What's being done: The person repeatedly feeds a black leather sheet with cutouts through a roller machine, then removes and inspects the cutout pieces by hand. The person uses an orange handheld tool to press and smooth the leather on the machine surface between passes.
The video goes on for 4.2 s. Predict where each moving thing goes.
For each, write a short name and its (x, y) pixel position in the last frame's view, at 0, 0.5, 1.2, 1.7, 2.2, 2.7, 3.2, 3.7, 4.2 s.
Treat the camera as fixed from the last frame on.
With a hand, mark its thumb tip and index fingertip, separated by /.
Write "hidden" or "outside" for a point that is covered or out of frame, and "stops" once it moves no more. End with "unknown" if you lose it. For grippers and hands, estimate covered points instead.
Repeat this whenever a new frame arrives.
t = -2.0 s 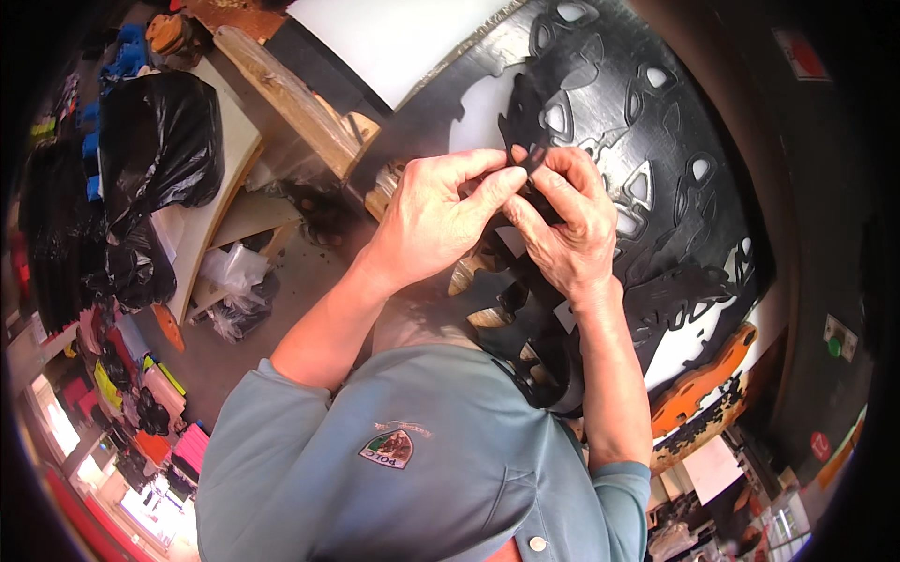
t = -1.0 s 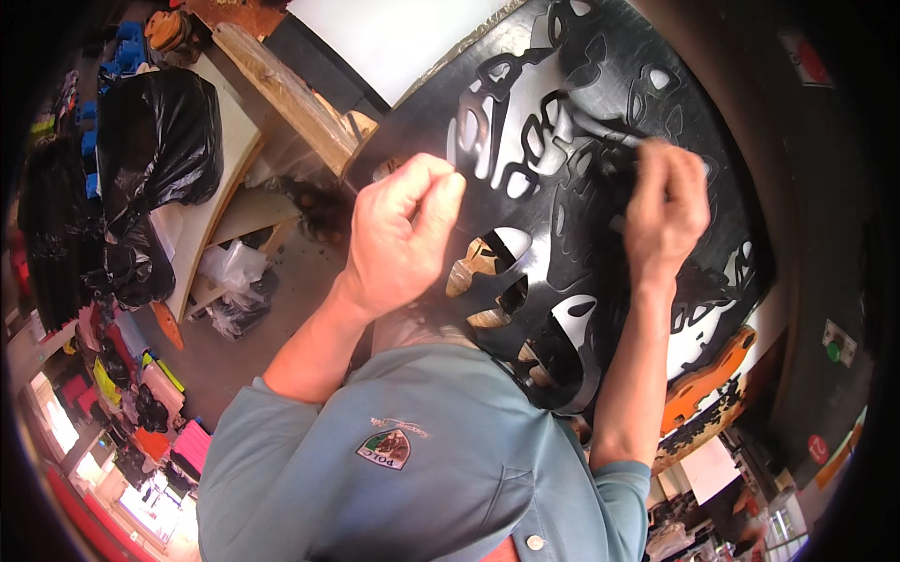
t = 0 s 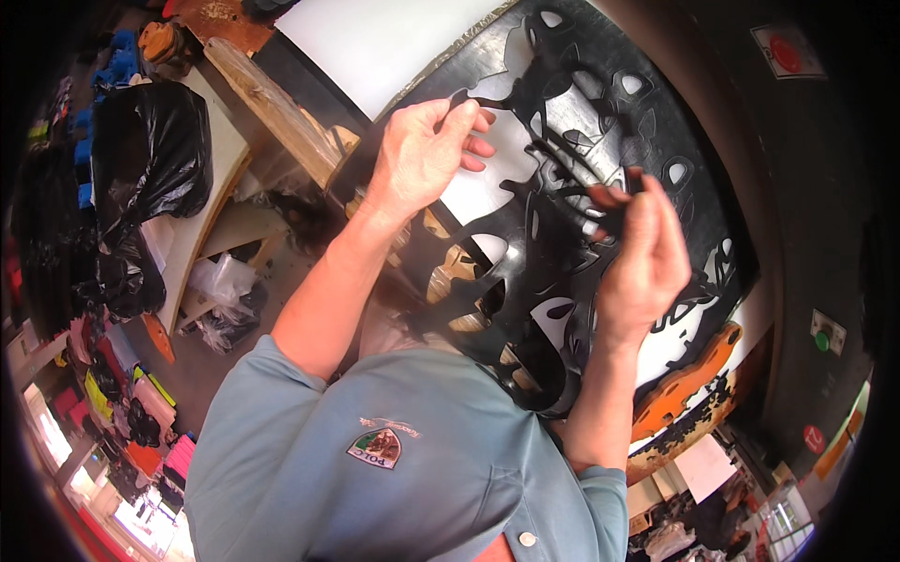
bunch of black leather cutout pieces: (584, 148) (730, 277) (592, 207) (586, 220) (602, 207) (600, 220) (602, 218) (621, 224) (701, 245)
large black leather sheet with cutouts: (548, 204) (571, 224) (571, 231) (571, 231) (571, 231) (565, 218) (569, 222) (572, 220) (568, 212)
left hand: (472, 104)/(483, 120) (435, 121)/(431, 108) (512, 256)/(511, 242) (543, 233)/(558, 244) (569, 252)/(573, 213) (562, 227)/(564, 225) (565, 225)/(553, 227) (613, 281)/(585, 250) (439, 78)/(446, 116)
right hand: (635, 205)/(632, 175) (759, 316)/(771, 303) (577, 255)/(584, 233) (528, 294)/(580, 234) (594, 266)/(604, 228) (603, 262)/(608, 226) (585, 263)/(603, 227) (621, 276)/(640, 241) (739, 314)/(747, 299)

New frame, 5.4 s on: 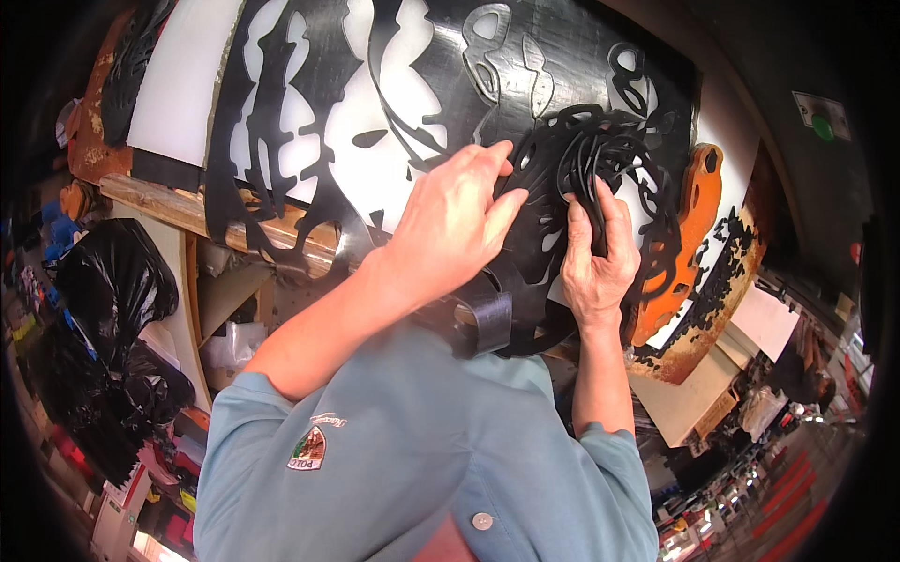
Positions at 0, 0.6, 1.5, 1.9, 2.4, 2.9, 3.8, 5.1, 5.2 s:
bunch of black leather cutout pieces: (591, 162) (585, 161) (599, 161) (590, 152) (592, 163) (597, 151) (654, 167) (836, 339) (835, 339)
large black leather sheet with cutouts: (450, 140) (450, 140) (450, 140) (450, 140) (451, 133) (453, 128) (465, 127) (461, 161) (460, 165)
left hand: (510, 194)/(506, 150) (539, 192)/(523, 196) (558, 213)/(557, 182) (549, 200)/(535, 184) (540, 177)/(522, 205) (551, 165)/(517, 185) (583, 168)/(537, 179) (392, 42)/(384, 76) (394, 45)/(388, 76)
right hand: (572, 206)/(590, 176) (526, 239)/(563, 186) (592, 214)/(586, 177) (575, 214)/(578, 184) (597, 209)/(597, 177) (593, 209)/(597, 177) (680, 233)/(693, 198) (829, 378)/(834, 364) (829, 376)/(835, 363)

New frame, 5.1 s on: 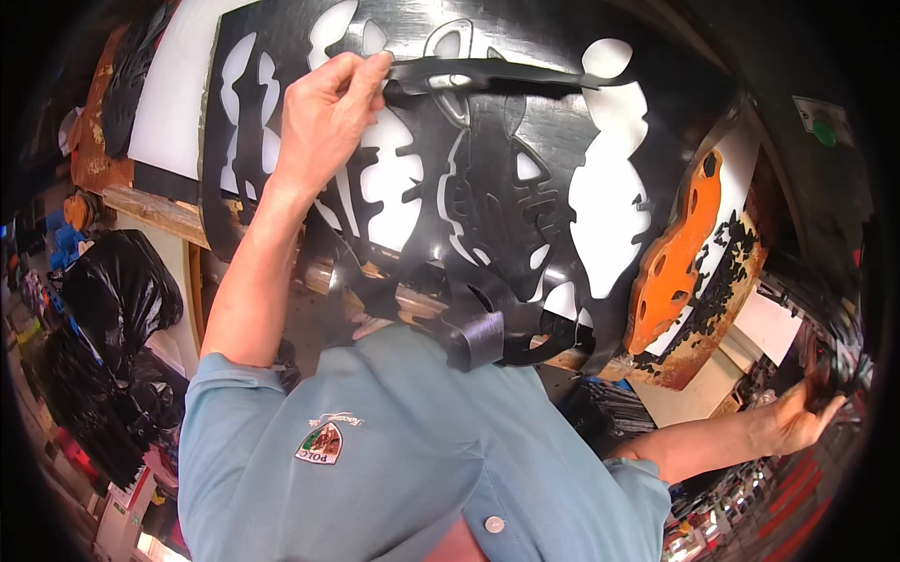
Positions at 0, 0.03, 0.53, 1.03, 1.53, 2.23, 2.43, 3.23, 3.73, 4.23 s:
bunch of black leather cutout pieces: (837, 344) (836, 345) (501, 200) (519, 181) (510, 178) (510, 188) (515, 190) (559, 187) (562, 185) (567, 185)
large black leather sheet with cutouts: (457, 176) (456, 179) (437, 187) (442, 188) (437, 181) (440, 182) (440, 184) (444, 174) stops
left hand: (384, 59)/(379, 93) (386, 62)/(382, 93) (435, 280)/(454, 287) (459, 295)/(482, 292) (452, 291)/(470, 285) (460, 290)/(481, 280) (463, 279)/(497, 273) (567, 290)/(538, 246) (551, 226)/(541, 216) (555, 260)/(542, 239)
right hand: (830, 384)/(835, 370) (829, 382)/(836, 369) (548, 274)/(545, 243) (547, 271)/(547, 245) (544, 272)/(540, 242) (528, 281)/(534, 247) (527, 293)/(537, 246) (610, 256)/(607, 218) (604, 251)/(605, 217) (613, 238)/(615, 207)

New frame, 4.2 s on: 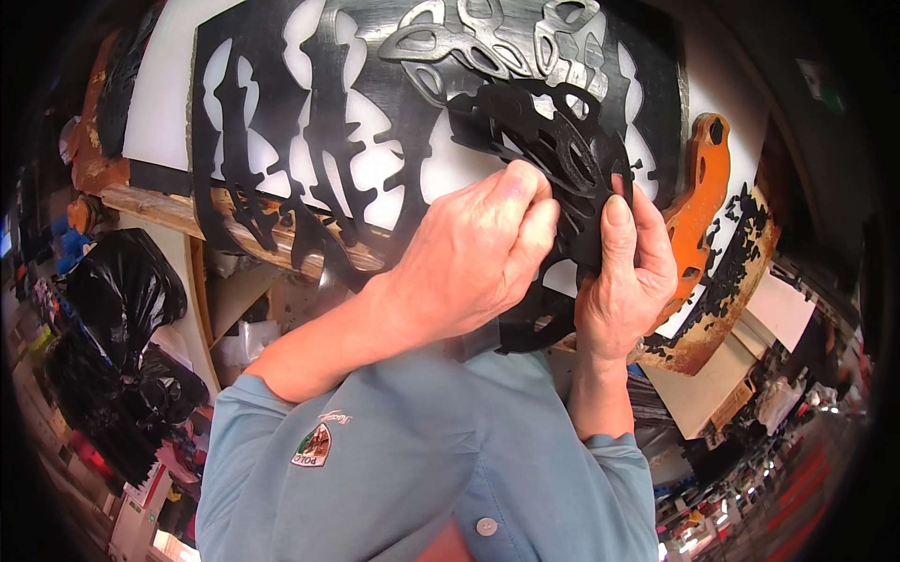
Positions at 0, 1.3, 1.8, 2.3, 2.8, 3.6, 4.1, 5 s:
bunch of black leather cutout pieces: (560, 152) (585, 140) (829, 218) (763, 272) (756, 327) (733, 312) (735, 292) (731, 275)
large black leather sheet with cutouts: (429, 148) (424, 135) (418, 140) (456, 120) stops
left hand: (550, 231)/(534, 209) (496, 134)/(505, 95) (396, 80)/(384, 78) (449, 125)/(449, 46) (696, 286)/(753, 248) (692, 214)/(710, 215) (643, 154)/(665, 131) (558, 389)/(602, 388)
right hand: (613, 207)/(614, 175) (665, 204)/(672, 173) unknown

